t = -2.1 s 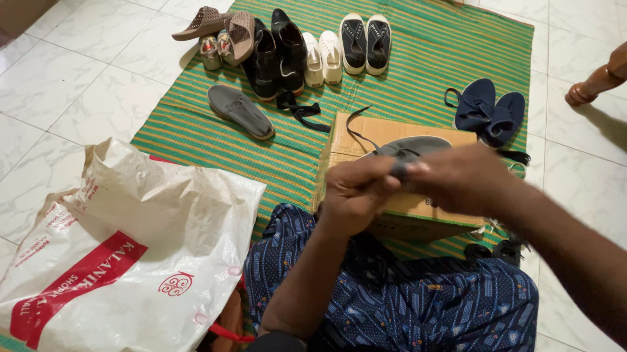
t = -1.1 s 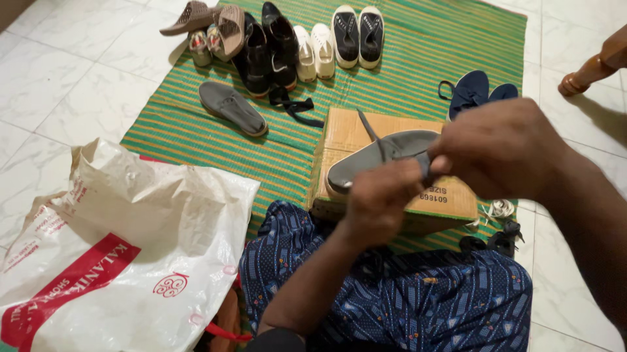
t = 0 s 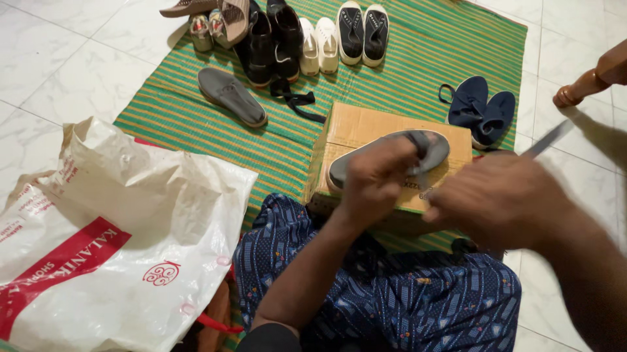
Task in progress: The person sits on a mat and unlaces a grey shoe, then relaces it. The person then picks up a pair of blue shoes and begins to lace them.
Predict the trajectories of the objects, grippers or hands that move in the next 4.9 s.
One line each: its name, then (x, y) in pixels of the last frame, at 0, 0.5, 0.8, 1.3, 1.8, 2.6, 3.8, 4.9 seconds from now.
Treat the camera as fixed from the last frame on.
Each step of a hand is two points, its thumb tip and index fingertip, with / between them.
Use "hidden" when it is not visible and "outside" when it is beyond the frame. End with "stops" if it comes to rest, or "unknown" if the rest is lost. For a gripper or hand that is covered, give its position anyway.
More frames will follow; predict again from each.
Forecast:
grey shoelace: (419, 145) (419, 147) (299, 117) (408, 165) (449, 194) (443, 188) (439, 168) hidden
left hand: (424, 175)/(431, 157) (403, 159)/(415, 142) (294, 125)/(300, 116) (389, 164)/(394, 161) (427, 200)/(436, 198) (437, 197)/(456, 184) (439, 193)/(451, 170) (420, 192)/(411, 217)
right hand: (444, 204)/(448, 196) (438, 220)/(453, 209) (455, 203)/(445, 191) (423, 209)/(433, 131) (449, 162)/(441, 160) (461, 182)/(471, 178) (470, 201)/(456, 192) (404, 229)/(412, 201)

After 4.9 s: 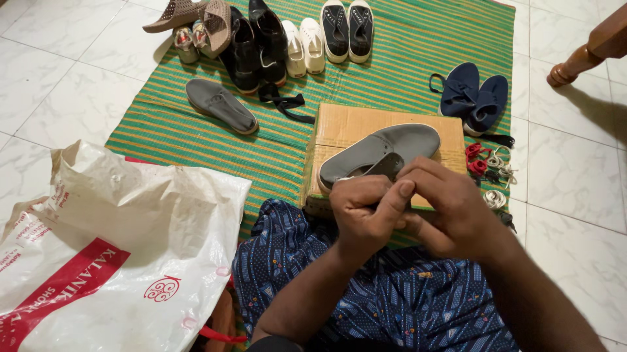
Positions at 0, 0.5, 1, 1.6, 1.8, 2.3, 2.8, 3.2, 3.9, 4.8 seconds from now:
grey shoelace: hidden (389, 202) (393, 208) (383, 204) (383, 188) (388, 187) (381, 192) (393, 184) (480, 226) (464, 246)
left hand: (408, 183)/(402, 209) (391, 171)/(395, 189) (403, 179)/(399, 200) (384, 166)/(387, 179) (384, 158)/(391, 165) (387, 160)/(392, 172) (384, 161)/(388, 173) (385, 157)/(389, 171) (434, 198)/(438, 214) (428, 224)/(431, 237)
right hand: (395, 222)/(402, 192) (387, 209)/(397, 181) (383, 219)/(400, 182) (376, 212)/(387, 188) (379, 212)/(393, 172) (380, 198)/(394, 177) (371, 201)/(391, 192) (384, 203)/(393, 179) (452, 234)/(463, 209) (454, 240)/(462, 236)

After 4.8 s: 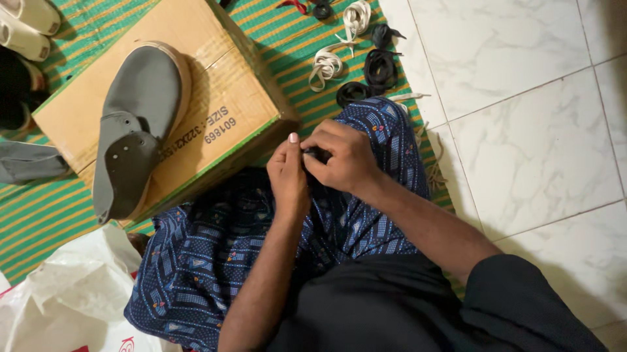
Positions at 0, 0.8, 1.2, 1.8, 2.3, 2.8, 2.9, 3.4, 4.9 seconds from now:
grey canvas shoe: (137, 129) (137, 129) (137, 129) (152, 126) (136, 128) (114, 125) (120, 124) (134, 118) (142, 113)
grey shoelace: (315, 154) (362, 49) (369, 50) stops
left hand: (293, 136)/(308, 144) (301, 149)/(310, 150) (252, 190)/(258, 190) (152, 204)/(118, 193) (178, 202)/(163, 191) (206, 200)/(148, 171) (202, 202)/(141, 170) (196, 188)/(177, 173) (172, 167)/(147, 154)
right hand: (305, 152)/(307, 143) (367, 39)/(372, 29) (407, 9)/(407, 6) (238, 123)/(218, 89) (192, 124)/(159, 88) (197, 150)/(170, 132) (202, 151)/(183, 130) (212, 157)/(189, 137) (196, 160)/(193, 143)

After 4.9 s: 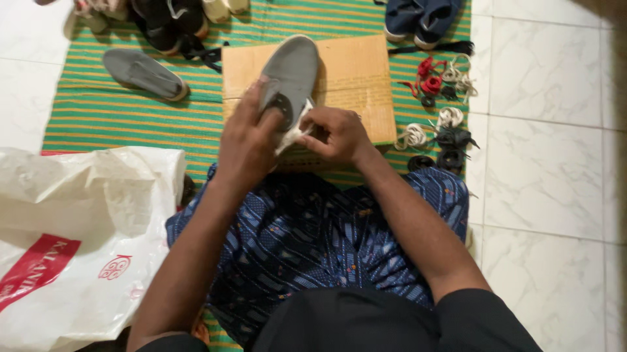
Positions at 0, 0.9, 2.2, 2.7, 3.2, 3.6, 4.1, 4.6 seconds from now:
grey canvas shoe: (287, 90) (283, 95) (117, 97) (102, 91) (129, 103) stops
navy blue canvas shoe: (402, 17) (402, 17) (402, 17) (402, 17) (402, 17) (402, 17) (402, 17) (415, 6)
navy blue canvas shoe: (437, 20) (437, 20) (437, 20) (437, 20) (437, 20) (437, 20) (437, 20) outside
left hand: (282, 136)/(278, 117) (298, 144)/(281, 118) (157, 100)/(137, 96) (179, 104)/(171, 98) (247, 53)/(234, 33) (319, 72)/(303, 36) (353, 79)/(345, 24) (348, 68)/(351, 27)
right hand: (304, 140)/(309, 128) (310, 124)/(317, 84) (244, 88)/(240, 70) (236, 81)/(233, 66) (263, 68)/(261, 51) (362, 44)/(365, 28) (457, 28)/(464, 17) (411, 35)/outside

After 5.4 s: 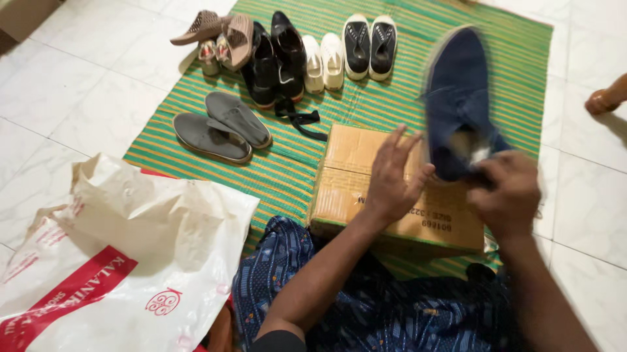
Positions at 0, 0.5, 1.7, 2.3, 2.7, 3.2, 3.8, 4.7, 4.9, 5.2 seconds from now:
navy blue canvas shoe: (458, 103) (382, 149) (380, 165) (392, 187) (380, 170) (370, 175) (372, 170) stops
navy blue canvas shoe: (496, 145) (424, 160) (451, 167) (447, 174) (443, 176) (427, 168) (446, 166) stops
navy blue shoelace: (453, 98) (453, 98) (372, 149) (378, 172) (378, 172) (378, 172) (376, 173) (377, 170) (378, 172) (384, 178)
left hand: (431, 170)/(417, 135) (372, 168)/(377, 157) (366, 177)/(351, 174) (372, 159)/(364, 159) (360, 189)/(371, 168) (370, 182)/(377, 162) (369, 179)/(372, 173) (380, 192)/(382, 181) (378, 190)/(380, 181) (382, 195)/(389, 192)
right hand: (480, 183)/(481, 170) (407, 213)/(417, 185) (435, 212)/(437, 202) (449, 202)/(441, 197) (463, 199)/(455, 190) (424, 211)/(435, 199) (377, 189)/(371, 166) (380, 191)/(384, 175) (389, 184)/(382, 173) (395, 199)/(380, 173)

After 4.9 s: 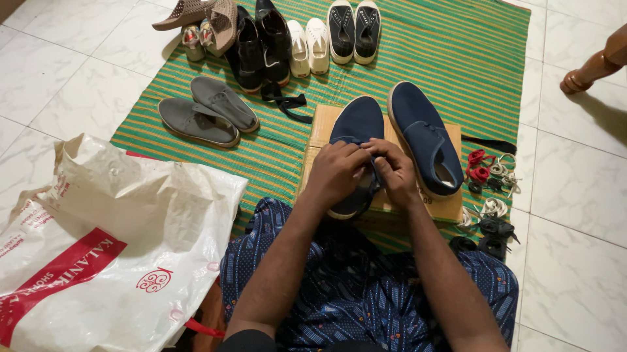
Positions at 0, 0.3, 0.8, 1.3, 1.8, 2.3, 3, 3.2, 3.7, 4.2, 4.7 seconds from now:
navy blue shoelace: (364, 152) (370, 157) (340, 162) (363, 161) (410, 166) (381, 167) (344, 161) (341, 161) (380, 169) (378, 163) (380, 205)
left hand: (364, 168)/(367, 157) (369, 171)/(375, 168) (325, 136)/(339, 151) (259, 243)/(309, 210) (370, 170)/(380, 164) (366, 171)/(373, 159) (291, 146)/(307, 166) (250, 166)/(286, 178) (356, 195)/(352, 194) (359, 158)/(362, 146) (358, 151)/(354, 147)
right hand: (376, 161)/(368, 152) (381, 175)/(367, 151) (370, 171)/(373, 158) (383, 171)/(382, 164) (442, 157)/(408, 165) (379, 170)/(379, 153) (386, 172)/(377, 154) (385, 172)/(376, 155) (382, 172)/(377, 154) (380, 169)/(383, 156) (398, 293)/(387, 289)

